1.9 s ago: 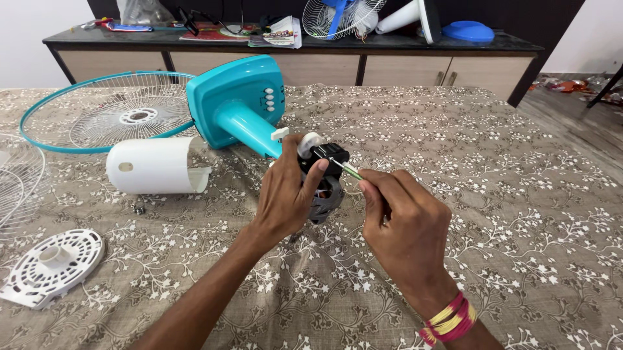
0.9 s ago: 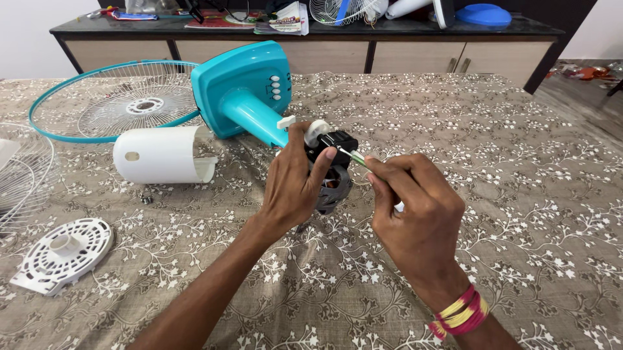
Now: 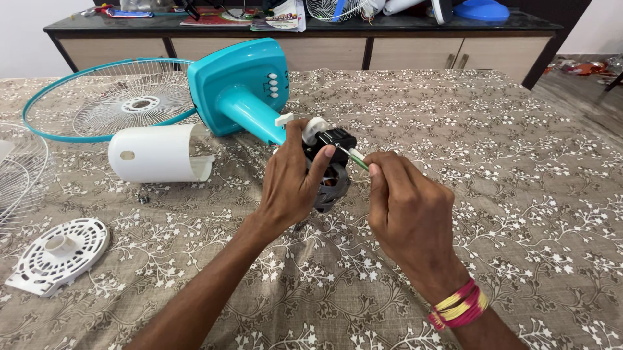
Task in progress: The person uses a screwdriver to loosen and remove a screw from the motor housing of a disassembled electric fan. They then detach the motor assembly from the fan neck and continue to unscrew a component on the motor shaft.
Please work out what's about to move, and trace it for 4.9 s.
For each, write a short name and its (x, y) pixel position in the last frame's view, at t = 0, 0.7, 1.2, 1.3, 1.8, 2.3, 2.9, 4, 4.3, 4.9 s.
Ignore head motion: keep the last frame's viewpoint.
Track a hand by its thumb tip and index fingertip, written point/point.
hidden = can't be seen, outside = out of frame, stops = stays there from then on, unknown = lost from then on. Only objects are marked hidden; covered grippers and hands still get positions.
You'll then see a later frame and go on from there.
green-handled screwdriver: (362, 163) (370, 167) (367, 164) (371, 167) (371, 169) (362, 158) (368, 149) (372, 147) (363, 149) (355, 165)
right hand: (371, 166)/(370, 163) (359, 177)/(367, 159) (371, 164)/(375, 168) (367, 171)/(375, 167) (362, 176)/(376, 173) (378, 177)/(372, 167) (347, 156)/(361, 150) (345, 150)/(350, 144) (342, 147)/(346, 139) (347, 147)/(348, 145)

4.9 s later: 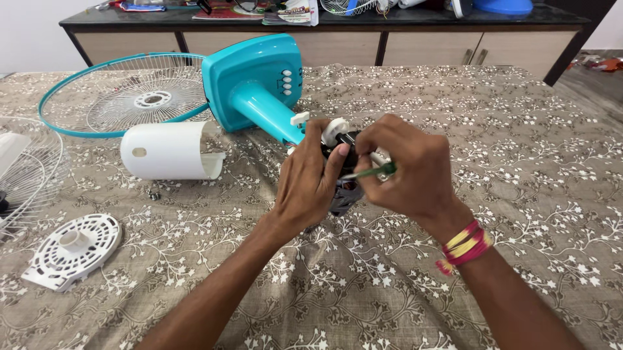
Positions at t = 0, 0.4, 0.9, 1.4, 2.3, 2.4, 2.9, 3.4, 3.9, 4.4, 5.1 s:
green-handled screwdriver: (373, 171) (413, 129) (406, 176) (393, 186) (395, 187) (395, 187) (396, 184) (393, 185) (389, 181) (406, 176) (343, 157)
fan motor assembly with teal stand: (343, 167) (344, 169) (342, 169) (344, 169) (345, 168) (345, 168) (344, 169) (342, 167) (341, 168) (341, 168) (333, 197)
left hand: (343, 144)/(329, 128) (355, 152)/(331, 132) (354, 151)/(331, 136) (359, 156)/(331, 134) (359, 156)/(335, 130) (358, 156)/(335, 130) (358, 156)/(334, 130) (356, 155)/(330, 131) (351, 152)/(331, 131) (356, 164)/(329, 124) (352, 163)/(329, 131)
right hand: (365, 152)/(366, 150) (393, 131)/(390, 129) (399, 186)/(395, 177) (393, 203)/(392, 196) (396, 204)/(390, 197) (396, 204)/(390, 198) (391, 195)/(396, 196) (390, 196)/(384, 189) (380, 196)/(381, 189) (389, 196)/(384, 179) (315, 178)/(316, 174)

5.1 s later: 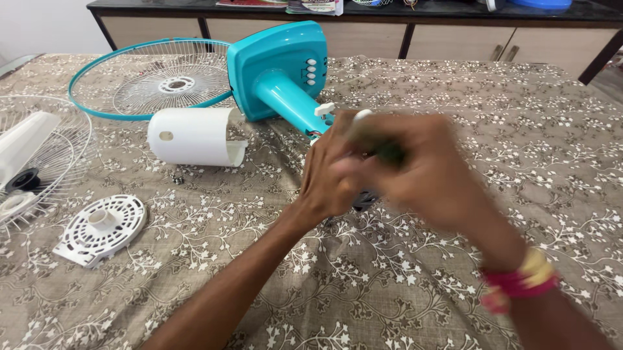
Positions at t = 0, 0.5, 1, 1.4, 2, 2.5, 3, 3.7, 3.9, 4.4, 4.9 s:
green-handled screwdriver: (382, 150) (169, 178) (196, 174) (225, 153) (424, 122) (434, 167) (415, 189) (419, 193) (418, 192) (418, 188) (436, 196)
fan motor assembly with teal stand: (363, 191) (370, 161) (365, 161) (365, 160) (368, 162) stops
left hand: (386, 157)/(362, 123) (385, 160)/(364, 123) (380, 160)/(359, 122) (377, 165)/(352, 129) (362, 142)/(357, 123) (384, 163)/(361, 129) (384, 162)/(358, 136) stops
right hand: (351, 170)/(351, 166) (195, 180)/(192, 174) (216, 179)/(212, 174) (226, 164)/(230, 161) (408, 134)/(404, 130) (426, 172)/(415, 171) (427, 197)/(421, 196) (431, 194)/(416, 197) (431, 194)/(416, 196) (428, 194)/(415, 199) (427, 191)/(420, 187)

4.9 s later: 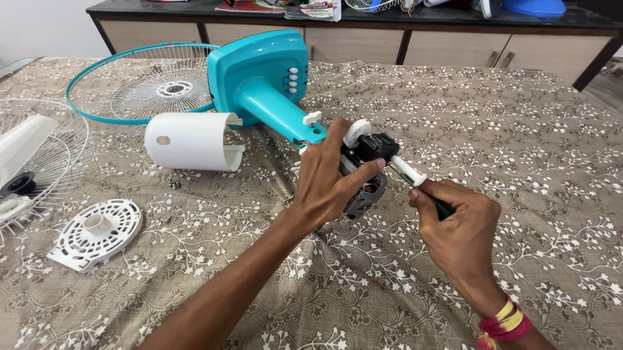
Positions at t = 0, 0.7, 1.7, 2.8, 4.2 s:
right hand: (420, 193)/(413, 190) (433, 189)/(418, 213) (418, 186)/(419, 184) (417, 192)/(411, 193) (415, 196)/(413, 187)

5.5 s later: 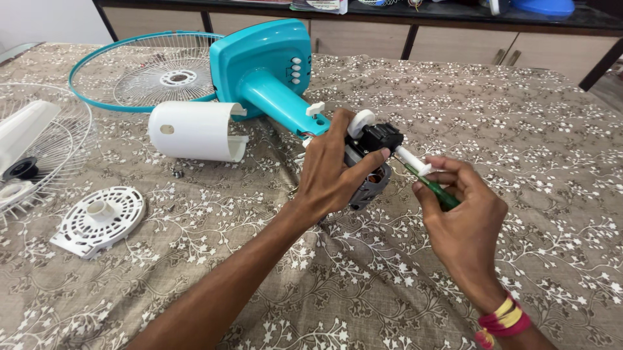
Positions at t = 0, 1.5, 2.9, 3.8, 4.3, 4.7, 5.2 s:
right hand: (424, 185)/(428, 171) (435, 183)/(428, 175) (420, 190)/(425, 165) (425, 184)/(432, 169) (432, 184)/(421, 183) (412, 193)/(408, 190) (425, 196)/(427, 195)

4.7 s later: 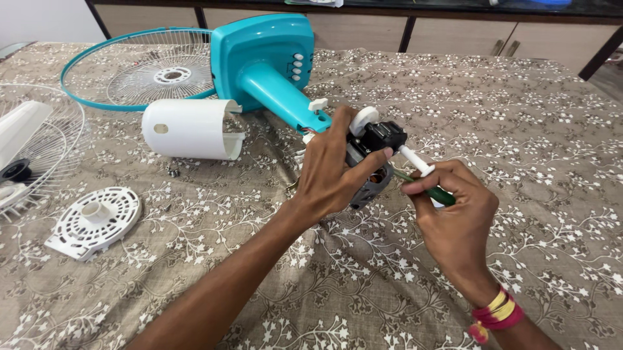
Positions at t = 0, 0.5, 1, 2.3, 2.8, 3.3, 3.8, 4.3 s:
green-handled screwdriver: (426, 189) (428, 192) (442, 178) (415, 160) (412, 172) (414, 172) (411, 173) (433, 180)
fan motor assembly with teal stand: (374, 157) (371, 156) (372, 155) (350, 153) stops
left hand: (388, 150)/(361, 127) (385, 150)/(358, 126) (389, 150)/(363, 109) (348, 129)/(343, 107) (349, 130)/(343, 111) (357, 146)/(352, 112) (360, 155)/(353, 116) (360, 154)/(354, 117)
right hand: (412, 188)/(408, 184) (426, 191)/(427, 190) (432, 181)/(430, 177) (400, 162)/(396, 160) (423, 169)/(407, 184) (417, 170)/(411, 178) (414, 170)/(409, 178) (412, 169)/(413, 165)

